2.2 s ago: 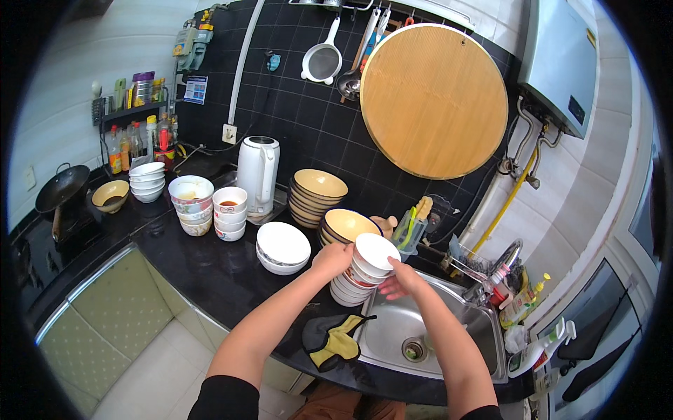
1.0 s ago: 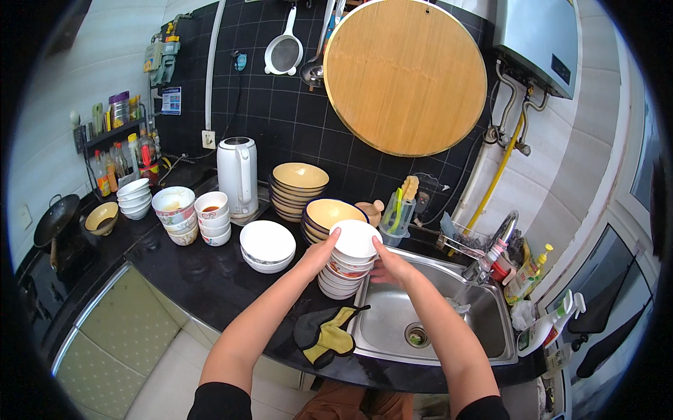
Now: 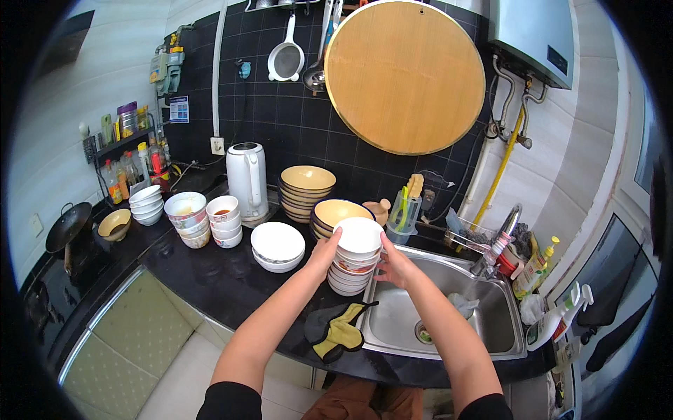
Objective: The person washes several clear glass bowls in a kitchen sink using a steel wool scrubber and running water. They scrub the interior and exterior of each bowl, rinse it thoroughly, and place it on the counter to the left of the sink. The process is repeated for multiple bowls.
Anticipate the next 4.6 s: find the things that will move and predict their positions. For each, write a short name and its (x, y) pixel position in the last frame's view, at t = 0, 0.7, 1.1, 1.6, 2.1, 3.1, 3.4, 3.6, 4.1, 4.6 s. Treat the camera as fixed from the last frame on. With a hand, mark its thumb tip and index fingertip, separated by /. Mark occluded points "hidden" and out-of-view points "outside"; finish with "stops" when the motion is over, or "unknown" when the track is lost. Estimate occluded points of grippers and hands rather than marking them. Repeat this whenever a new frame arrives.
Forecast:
clear glass bowl: hidden (457, 309) (453, 306) (452, 307) (452, 309) (465, 293) (453, 291) (461, 293) (448, 291) (458, 291)
left hand: (341, 227)/(337, 239) (410, 238)/(398, 219) (443, 296)/(439, 289) (440, 308)/(440, 306) (441, 311)/(439, 312) (464, 300)/(463, 299) (454, 302)/(454, 297) (460, 307)/(460, 304) (446, 293)/(443, 292) (458, 294)/(458, 293)
right hand: (382, 233)/(379, 243) (457, 295)/(456, 295) (440, 320)/(457, 302) (439, 326)/(446, 314) (446, 314)/(450, 314) (479, 289)/(475, 290) (453, 294)/(450, 289) (467, 285)/(463, 280) (453, 286)/(452, 275) (473, 291)/(465, 292)

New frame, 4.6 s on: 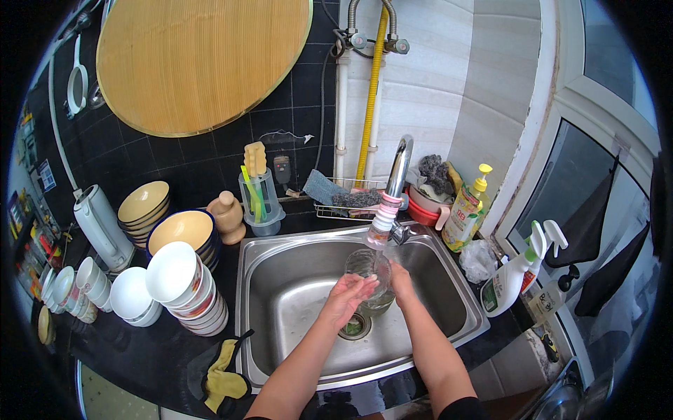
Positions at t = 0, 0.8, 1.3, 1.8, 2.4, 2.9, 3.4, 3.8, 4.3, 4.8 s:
clear glass bowl: (367, 271) (372, 275) (354, 267) (378, 265) (350, 287) (358, 273) (369, 289) (348, 281) (337, 265) (315, 278)
clear glass bowl: (379, 299) (379, 299) (379, 299) (379, 299) (379, 299) (379, 299) (377, 301) (376, 302) (381, 304) (384, 317)
left hand: (362, 282)/(363, 280) (353, 277)/(362, 278) (329, 272)/(352, 268) (355, 273)/(357, 277) (349, 280)/(350, 279) (348, 286)/(342, 272) (357, 292)/(365, 298) (340, 285)/(331, 277) (330, 281)/(324, 251) (303, 294)/(302, 264)
right hand: (391, 260)/(381, 263) (395, 257)/(392, 265) (374, 269)/(368, 261) (376, 275)/(374, 265) (369, 309)/(353, 293) (375, 287)/(380, 265) (389, 277)/(387, 283) (376, 293)/(374, 282) (367, 308)/(369, 300) (366, 302)/(371, 298)

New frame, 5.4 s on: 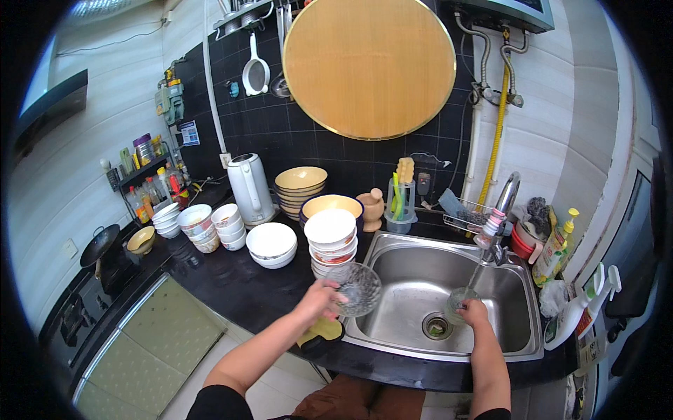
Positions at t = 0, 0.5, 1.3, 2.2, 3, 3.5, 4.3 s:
clear glass bowl: (352, 290) (288, 286) stops
clear glass bowl: (463, 304) (454, 306) (465, 292) (460, 280) (466, 272) (474, 271) (470, 260)
left hand: (337, 296)/(335, 286) (273, 288)/(274, 287) (264, 279)/(259, 264) (445, 285)/(445, 291) (444, 283)/(448, 290) (455, 286)/(457, 300) (460, 304)/(460, 301)
right hand: (457, 312)/(462, 306) (459, 310)/(464, 305) (463, 291)/(465, 292) (449, 304)/(452, 302) (448, 299)/(451, 297) (487, 277)/(481, 284) (464, 279)/(465, 273)

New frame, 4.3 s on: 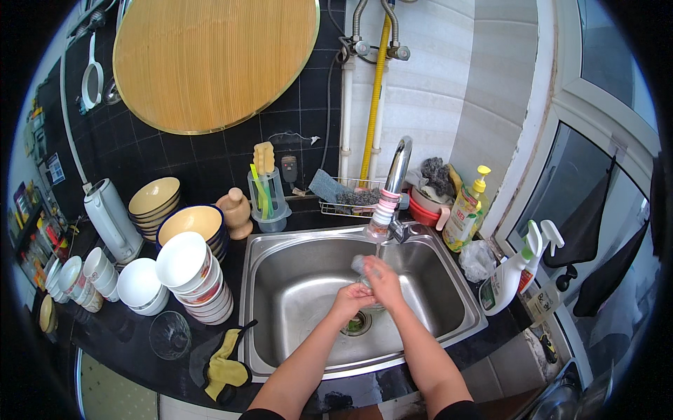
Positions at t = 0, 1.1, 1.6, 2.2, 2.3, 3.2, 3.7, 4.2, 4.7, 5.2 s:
clear glass bowl: (367, 273) (356, 270) (370, 267) (376, 273) (377, 271) (356, 276) (374, 291) (350, 285) (331, 271) (319, 275)
left hand: (372, 297)/(371, 293) (348, 274)/(351, 273) (353, 278)/(355, 275) (358, 284)/(353, 268) (359, 286)/(355, 272) (345, 290)/(335, 270) (355, 296)/(360, 302) (339, 285)/(331, 280) (328, 282)/(321, 255) (312, 290)/(313, 263)
right hand: (367, 269)/(366, 261) (382, 264)/(379, 267) (396, 261)/(385, 258) (396, 263)/(390, 267) (395, 263)/(391, 268) (369, 295)/(362, 290) (398, 278)/(391, 270) (369, 312)/(372, 302) (369, 290)/(374, 290) (364, 298)/(369, 295)

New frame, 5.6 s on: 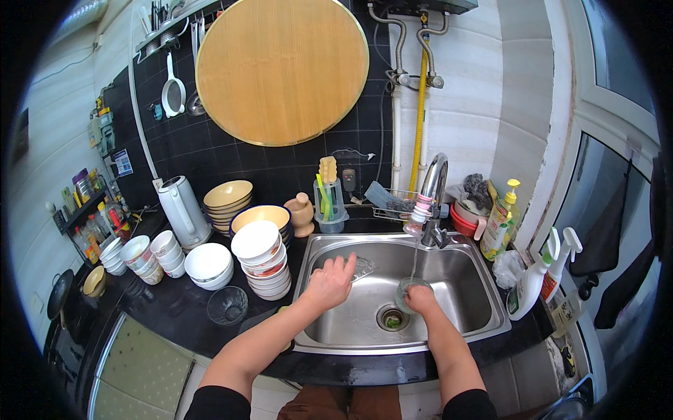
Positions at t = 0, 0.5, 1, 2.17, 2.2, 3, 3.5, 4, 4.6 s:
clear glass bowl: (356, 269) (314, 290) (229, 298) (225, 303) stops
clear glass bowl: (413, 293) (414, 294) (414, 294) (413, 299) (414, 299) (405, 295) (414, 294) (415, 299) (427, 305)
left hand: (345, 280)/(351, 255) (289, 288)/(287, 272) (213, 303)/(214, 297) (324, 299)/(329, 291) (336, 298)/(342, 291) (389, 308)/(392, 304) (399, 308)/(402, 301) (403, 311)/(406, 298) (412, 314)/(413, 299)
right hand: (406, 296)/(409, 295) (408, 296)/(414, 293) (424, 293)/(435, 287) (431, 297)/(435, 289) (431, 296)/(434, 288) (397, 305)/(402, 304) (407, 298)/(409, 298) (407, 306)/(415, 301) (416, 302)/(424, 301)

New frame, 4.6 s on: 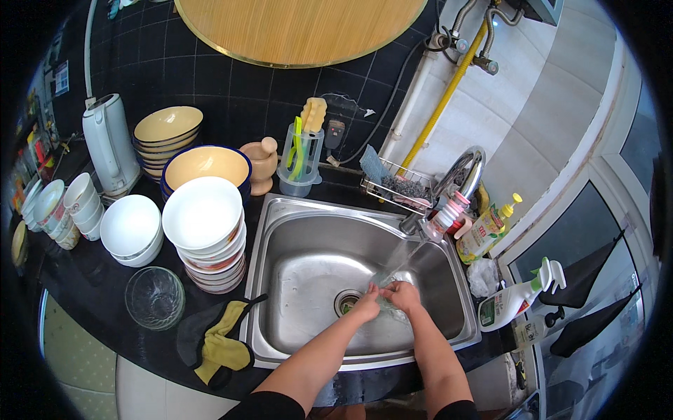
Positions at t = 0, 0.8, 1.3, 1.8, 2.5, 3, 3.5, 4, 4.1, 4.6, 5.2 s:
clear glass bowl: (390, 296) (399, 281) (402, 290) (399, 296) (398, 296) (397, 298) (381, 291) (374, 286) (374, 286) (365, 286) (385, 281)
clear glass bowl: hidden (374, 287) (372, 286) (365, 282) (362, 283) (363, 282) (342, 279) (325, 275) stops
left hand: (372, 304)/(373, 285) (364, 294)/(355, 284) (362, 298)/(352, 284) (359, 292)/(345, 278) (354, 295)/(342, 285) (359, 298)/(348, 300) (336, 290)/(330, 290) (352, 295)/(348, 300) (360, 294)/(353, 298) (357, 297)/(354, 295) (370, 269)/(368, 275)
right hand: (380, 292)/(387, 291) (397, 278)/(401, 279) (397, 293)/(407, 295) (384, 301)/(393, 298) (387, 293)/(394, 290) (387, 292)/(395, 291) (368, 303)/(373, 301) (366, 298)/(368, 298) (366, 296)/(369, 296) (371, 283)/(369, 285) (408, 264)/(400, 267)

